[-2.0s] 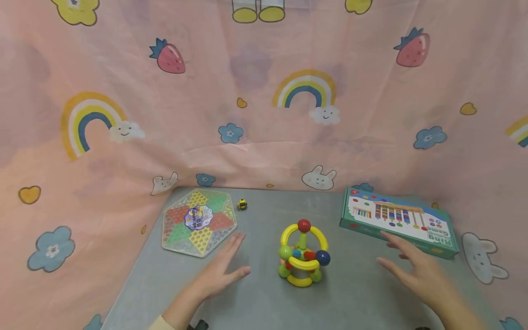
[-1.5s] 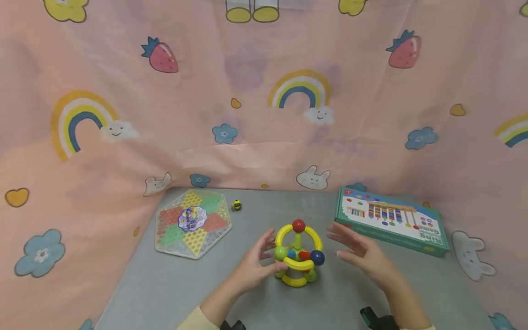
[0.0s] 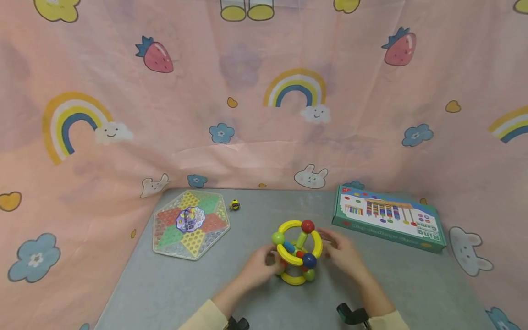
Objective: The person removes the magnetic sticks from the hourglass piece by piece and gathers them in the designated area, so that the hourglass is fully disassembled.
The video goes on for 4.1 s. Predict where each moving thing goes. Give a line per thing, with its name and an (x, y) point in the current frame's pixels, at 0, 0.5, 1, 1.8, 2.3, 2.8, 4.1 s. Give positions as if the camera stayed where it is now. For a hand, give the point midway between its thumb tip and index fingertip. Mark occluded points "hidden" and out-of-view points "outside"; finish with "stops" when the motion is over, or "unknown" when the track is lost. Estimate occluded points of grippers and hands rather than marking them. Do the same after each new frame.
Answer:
magnetic hourglass structure: (297, 255) (302, 257) (309, 260) stops
yellow curved magnetic stick: (289, 258) (288, 254) (291, 250) (292, 249) (292, 250) (291, 254) (243, 251)
green magnetic ball: (278, 238) (284, 233) (296, 230) stops
yellow curved magnetic stick: (289, 224) (301, 225) (314, 228) stops
red magnetic ball: (308, 226) (319, 233) (330, 244) stops
yellow curved magnetic stick: (318, 243) (321, 254) (324, 264) stops
left hand: (290, 254) (300, 259) (301, 249) (305, 242) (305, 245) (305, 250) (256, 248)
right hand: (324, 234) (320, 259) (339, 251) (334, 237) stops

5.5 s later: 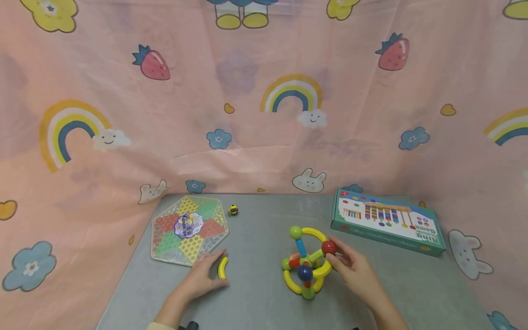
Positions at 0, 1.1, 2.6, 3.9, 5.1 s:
green magnetic ball: (295, 232) (295, 235) (291, 235) (249, 229) (247, 232)
left hand: (237, 262) (309, 237) (307, 237) (260, 227) (290, 254)

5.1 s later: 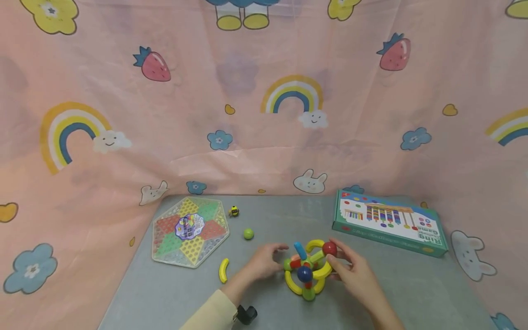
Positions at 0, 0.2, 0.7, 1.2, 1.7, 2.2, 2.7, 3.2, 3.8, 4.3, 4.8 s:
yellow curved magnetic stick: (314, 244) (313, 243) (304, 243) (305, 241) (307, 237) (304, 236) (285, 241) (278, 241) (239, 256) (229, 270) (228, 270)
red magnetic ball: (329, 248) (329, 249) (321, 241) (319, 232) stops
yellow curved magnetic stick: (323, 271) (322, 272) (328, 265) (334, 253) (332, 249) (331, 245) stops
left hand: (292, 255) (300, 266) (296, 275) (299, 265) (317, 231) (317, 233) (298, 226) (292, 240) (252, 255) (243, 269) (245, 267)
right hand: (334, 245) (334, 245) (328, 236) (325, 229) stops

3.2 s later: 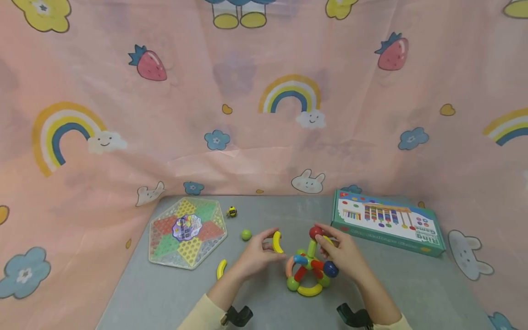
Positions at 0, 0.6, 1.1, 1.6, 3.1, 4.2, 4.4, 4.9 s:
yellow curved magnetic stick: (276, 242) (237, 257) (227, 271) stops
red magnetic ball: (315, 233) (315, 231) (315, 232) (316, 233) (315, 234) (301, 233) (299, 233) (294, 236)
yellow curved magnetic stick: (328, 241) (328, 240) (328, 241) (328, 242) (330, 246) (318, 234) (316, 234) (311, 232)
left hand: (291, 241) (250, 256) (241, 270) (243, 268) (304, 282) (300, 259) stops
right hand: (322, 229) (322, 229) (322, 229) (322, 230) (339, 238) (331, 229) (332, 232) (327, 230)

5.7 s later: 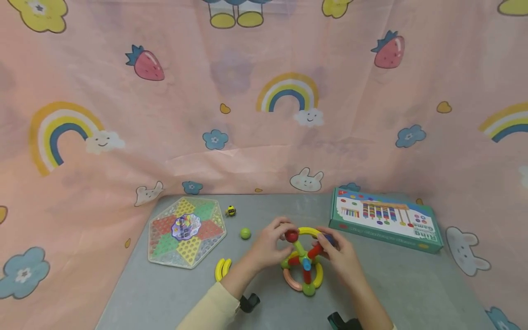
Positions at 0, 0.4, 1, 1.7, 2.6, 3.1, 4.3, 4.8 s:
red magnetic ball: (291, 235) (292, 236) (286, 226) (259, 224) (256, 233) stops
yellow curved magnetic stick: (309, 231) (310, 231) (309, 232) (308, 232) (308, 232) (309, 232) (305, 242) (300, 242)
left hand: (304, 236) (306, 237) (301, 225) (270, 222) (269, 230) (293, 246) (299, 283) (302, 288)

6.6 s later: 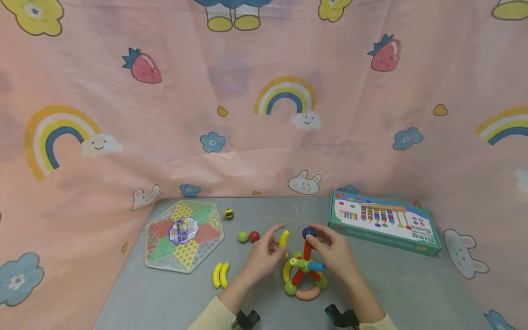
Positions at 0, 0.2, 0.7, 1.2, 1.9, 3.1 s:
yellow curved magnetic stick: (284, 240) (279, 248) (259, 253) (237, 266) (229, 272) (229, 273)
left hand: (295, 237) (289, 239) (274, 251) (252, 265) (249, 269) (304, 285)

